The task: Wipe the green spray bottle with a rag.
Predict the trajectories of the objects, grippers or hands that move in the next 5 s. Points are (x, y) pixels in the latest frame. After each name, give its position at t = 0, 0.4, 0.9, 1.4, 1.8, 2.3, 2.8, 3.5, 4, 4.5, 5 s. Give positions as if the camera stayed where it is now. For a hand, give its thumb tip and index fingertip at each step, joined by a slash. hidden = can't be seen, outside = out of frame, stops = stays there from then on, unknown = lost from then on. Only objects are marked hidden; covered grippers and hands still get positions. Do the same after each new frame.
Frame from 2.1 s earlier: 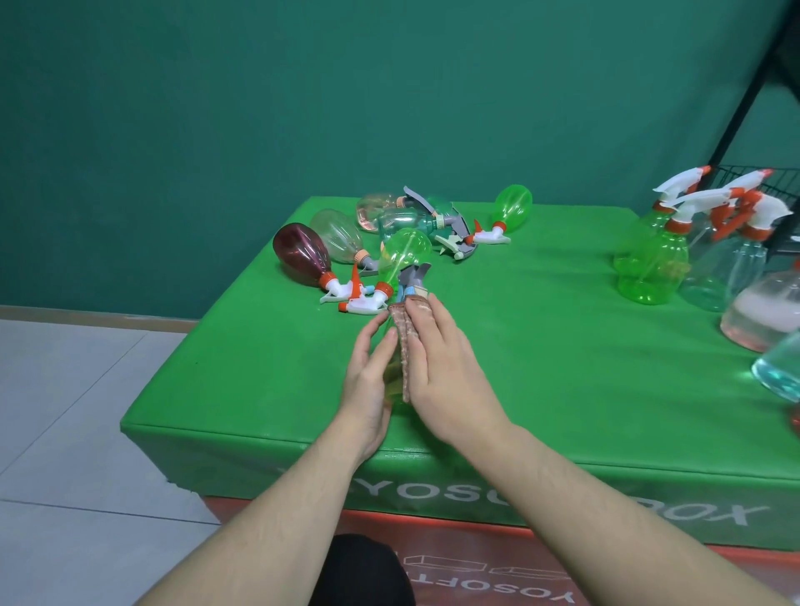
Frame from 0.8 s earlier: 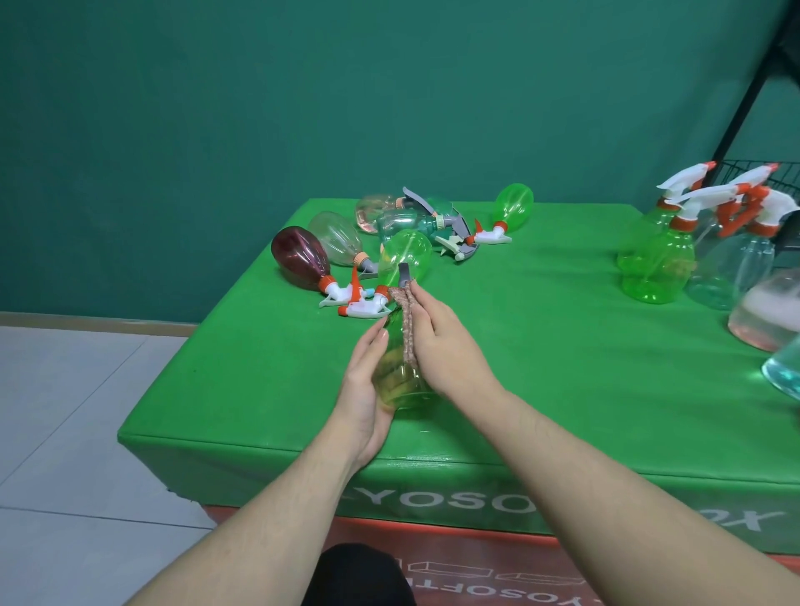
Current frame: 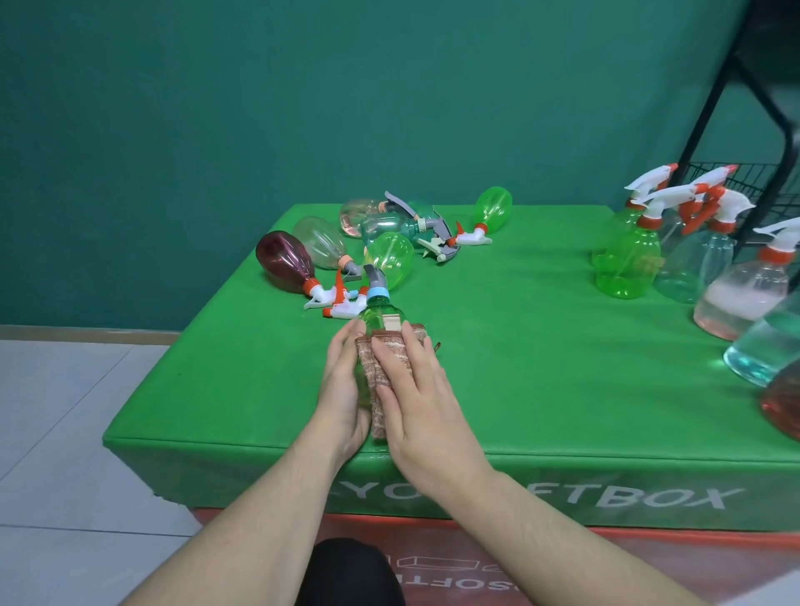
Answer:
green spray bottle with grey and blue trigger: (380, 327) (382, 330) (375, 348) (378, 338) (384, 329) (377, 346) (383, 349) (374, 333) (380, 341) (380, 344) (413, 306)
brown patterned rag: (385, 369) (388, 364) (381, 329) (387, 363) (388, 372) (385, 337) (394, 349) (380, 365) (391, 325) (389, 328) (453, 324)
left hand: (370, 321)/(370, 324) (374, 334)/(375, 324) (378, 331)/(381, 319) (363, 332)/(386, 329) (359, 339)/(369, 316) (362, 344)/(374, 319) (377, 328)/(384, 323) (365, 326)/(367, 325) (379, 337)/(395, 331) (377, 326)/(393, 330) (434, 294)/(403, 296)
right hand: (382, 384)/(374, 335) (388, 366)/(382, 323) (386, 309)/(376, 288) (392, 359)/(383, 318) (389, 379)/(378, 336) (390, 320)/(379, 293) (403, 336)/(399, 303) (382, 373)/(380, 325) (397, 312)/(397, 279) (401, 310)/(391, 291) (473, 312)/(450, 310)

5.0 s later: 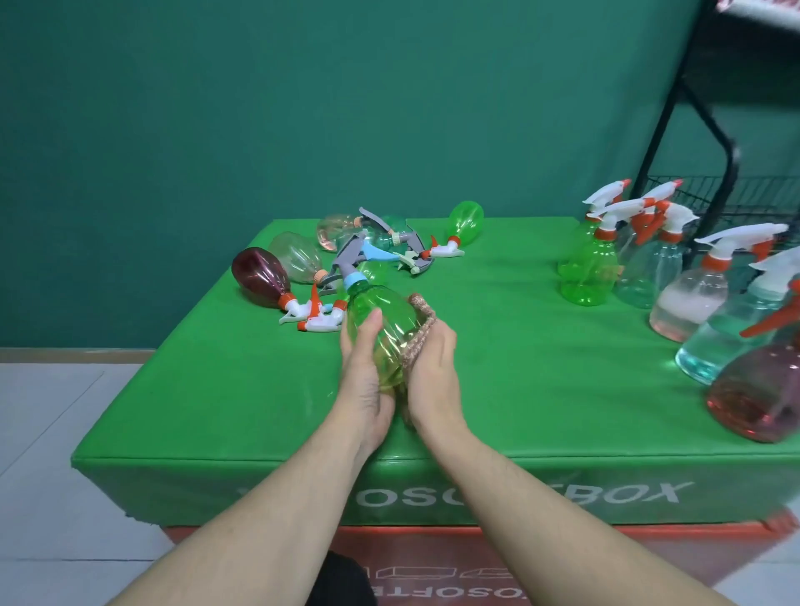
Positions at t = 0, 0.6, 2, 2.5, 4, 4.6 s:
green spray bottle with grey and blue trigger: (379, 319) (470, 292) (613, 290) stops
green spray bottle with white and orange trigger: (372, 271) (372, 271) (372, 271) (372, 271) (404, 342) (408, 356)
brown patterned rag: (418, 335) (508, 369) (610, 359) (511, 325) (494, 365) (495, 374)
left hand: (396, 307)/(372, 310) (506, 311)/(448, 286) (618, 304)/(579, 270) (459, 316)/(455, 294) (424, 331)/(426, 293) (394, 372)/(437, 350)
right hand: (435, 324)/(415, 321) (518, 322)/(518, 318) (615, 326)/(615, 311) (509, 311)/(510, 296) (492, 344)/(493, 324) (497, 347)/(491, 335)

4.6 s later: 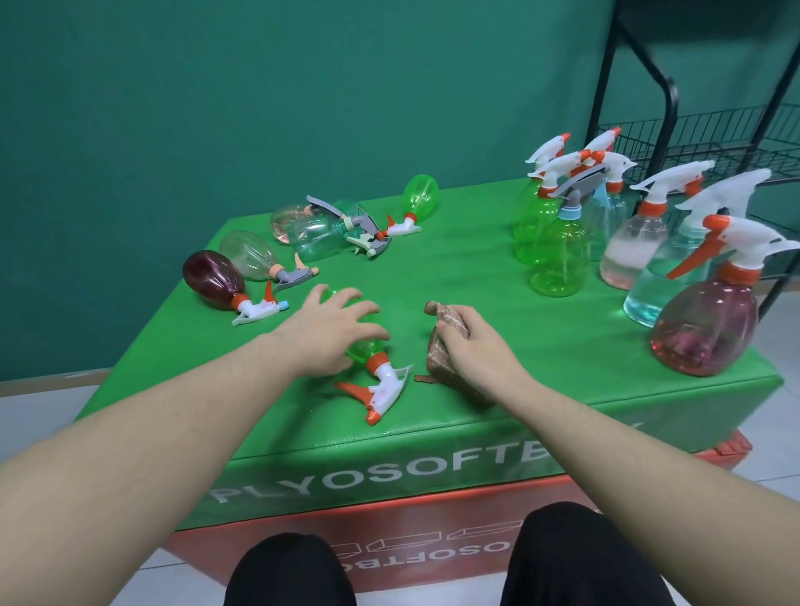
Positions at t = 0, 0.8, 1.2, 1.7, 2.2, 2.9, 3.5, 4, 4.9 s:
green spray bottle with white and orange trigger: (360, 340) (331, 389) (332, 390) (331, 387) (328, 384) (332, 385) (329, 383) (327, 381) (317, 369)
brown patterned rag: (444, 346) (381, 375) (365, 360) (395, 401) (374, 401) (377, 370) (379, 401) (383, 385) (387, 358)
left hand: (349, 357)/(390, 330) (348, 410)/(347, 351) (346, 411)/(349, 347) (349, 408)/(349, 347) (341, 407)/(348, 348) (352, 404)/(349, 346) (350, 404)/(348, 346) (350, 398)/(342, 342) (345, 381)/(329, 336)
right hand: (441, 319)/(437, 308) (376, 358)/(363, 346) (357, 353)/(359, 330) (396, 403)/(381, 362) (376, 428)/(355, 386) (367, 356)/(358, 348) (390, 413)/(365, 375) (385, 389)/(374, 356) (390, 339)/(370, 327)

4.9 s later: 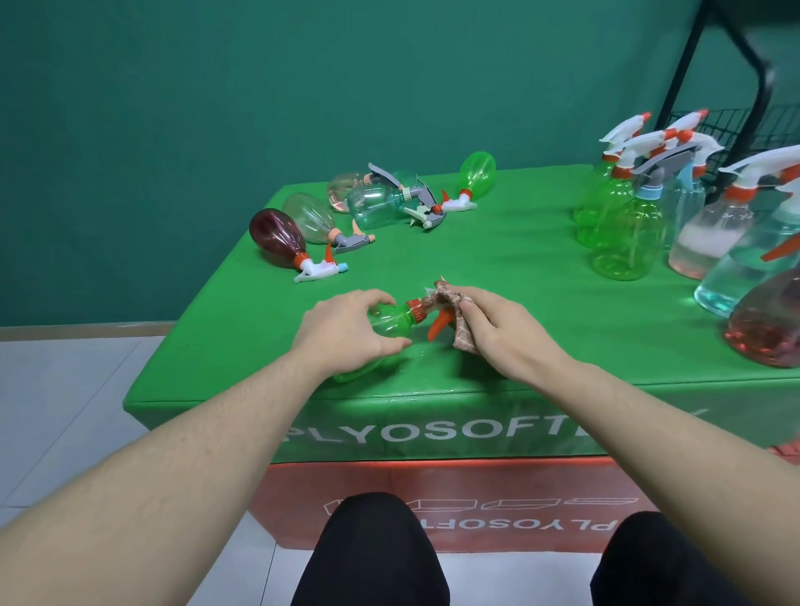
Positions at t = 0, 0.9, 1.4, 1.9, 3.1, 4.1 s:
green spray bottle with white and orange trigger: (388, 322) (387, 302) (402, 321) (398, 329) (409, 324) (410, 319)
brown patterned rag: (458, 317) (461, 304) (413, 277) (381, 261) (366, 259) (394, 269)
left hand: (414, 336)/(397, 294) (404, 291)/(384, 258) (402, 304)/(394, 281) (399, 293)/(394, 281) (405, 299)/(392, 294) (405, 288)/(398, 298)
right hand: (464, 299)/(441, 288) (476, 271)/(462, 268) (426, 249)/(420, 237) (382, 259)/(379, 234) (377, 280)/(357, 265) (406, 271)/(386, 243)

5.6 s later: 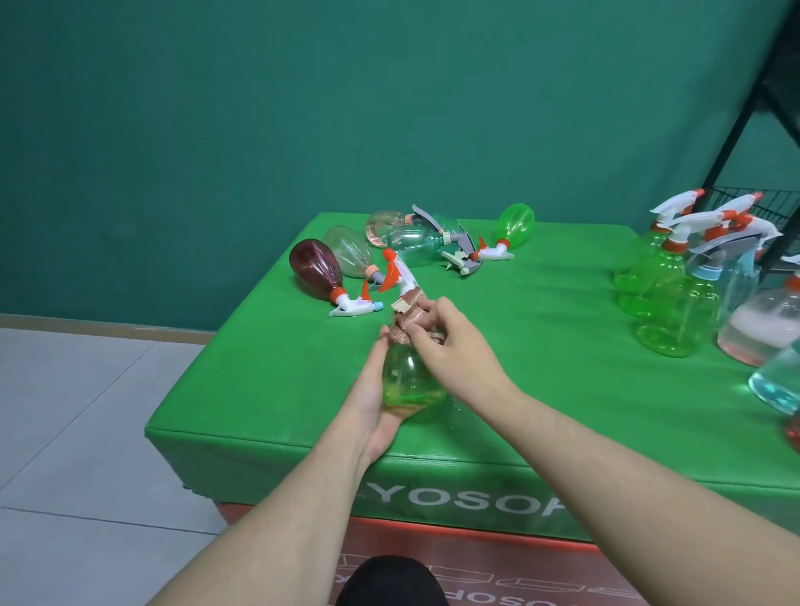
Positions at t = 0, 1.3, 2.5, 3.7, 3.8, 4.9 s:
green spray bottle with white and orange trigger: (411, 359) (426, 367) (422, 357) (417, 353) (419, 352) (410, 366)
brown patterned rag: (411, 317) (417, 322) (422, 359) (421, 364) (422, 368) (412, 333)
left hand: (394, 328)/(430, 338) (399, 335)/(424, 338) (416, 341)/(427, 332) (415, 331)/(418, 340) (416, 335)/(414, 336) (402, 342)/(416, 335)
right hand: (407, 325)/(419, 334) (421, 322)/(406, 314) (409, 362)/(414, 323) (413, 404)/(401, 368) (414, 409)/(403, 372) (408, 333)/(404, 321)

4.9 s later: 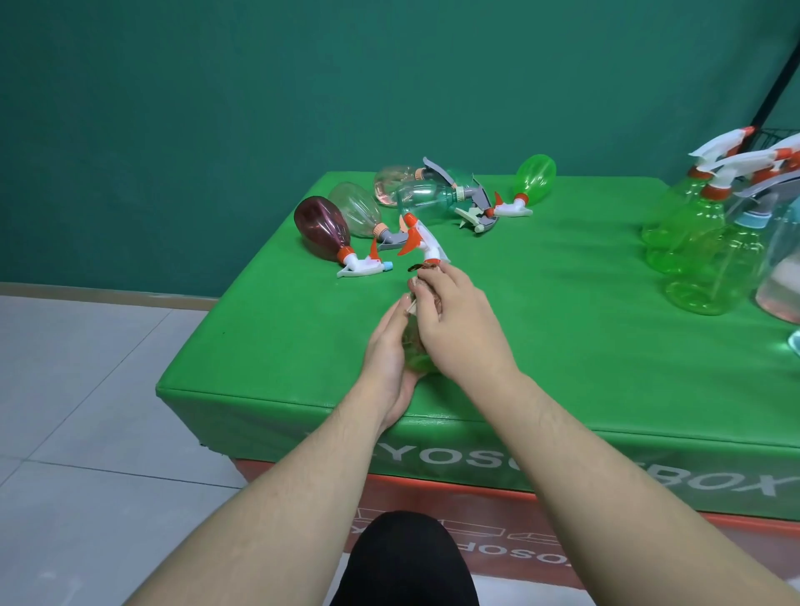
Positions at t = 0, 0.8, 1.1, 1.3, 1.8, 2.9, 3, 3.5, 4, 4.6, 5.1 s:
green spray bottle with white and orange trigger: (420, 325) (426, 310) (422, 321) (424, 324) (418, 321) (419, 313) (418, 316) (420, 322) (419, 312) (431, 307) (427, 323)
brown patterned rag: (422, 290) (431, 318) (422, 292) (424, 279) (417, 291) (422, 298) (417, 298) (422, 275) (414, 318) (428, 331) (429, 294)
left hand: (412, 299)/(427, 293) (416, 296)/(426, 296) (422, 296)/(436, 290) (411, 299)/(431, 294) (401, 298)/(426, 296) (414, 297)/(434, 300) (411, 303)/(433, 298) (412, 303)/(434, 297) (407, 282)/(431, 301) (423, 296)/(431, 300) (426, 312)/(432, 294)
right hand: (418, 289)/(414, 277) (424, 345)/(415, 304) (425, 298)/(418, 274) (430, 274)/(424, 256) (419, 299)/(410, 280) (419, 325)/(405, 309) (418, 315)/(405, 291) (411, 289)/(424, 254) (424, 345)/(410, 315) (423, 347)/(421, 334) (426, 293)/(430, 254)

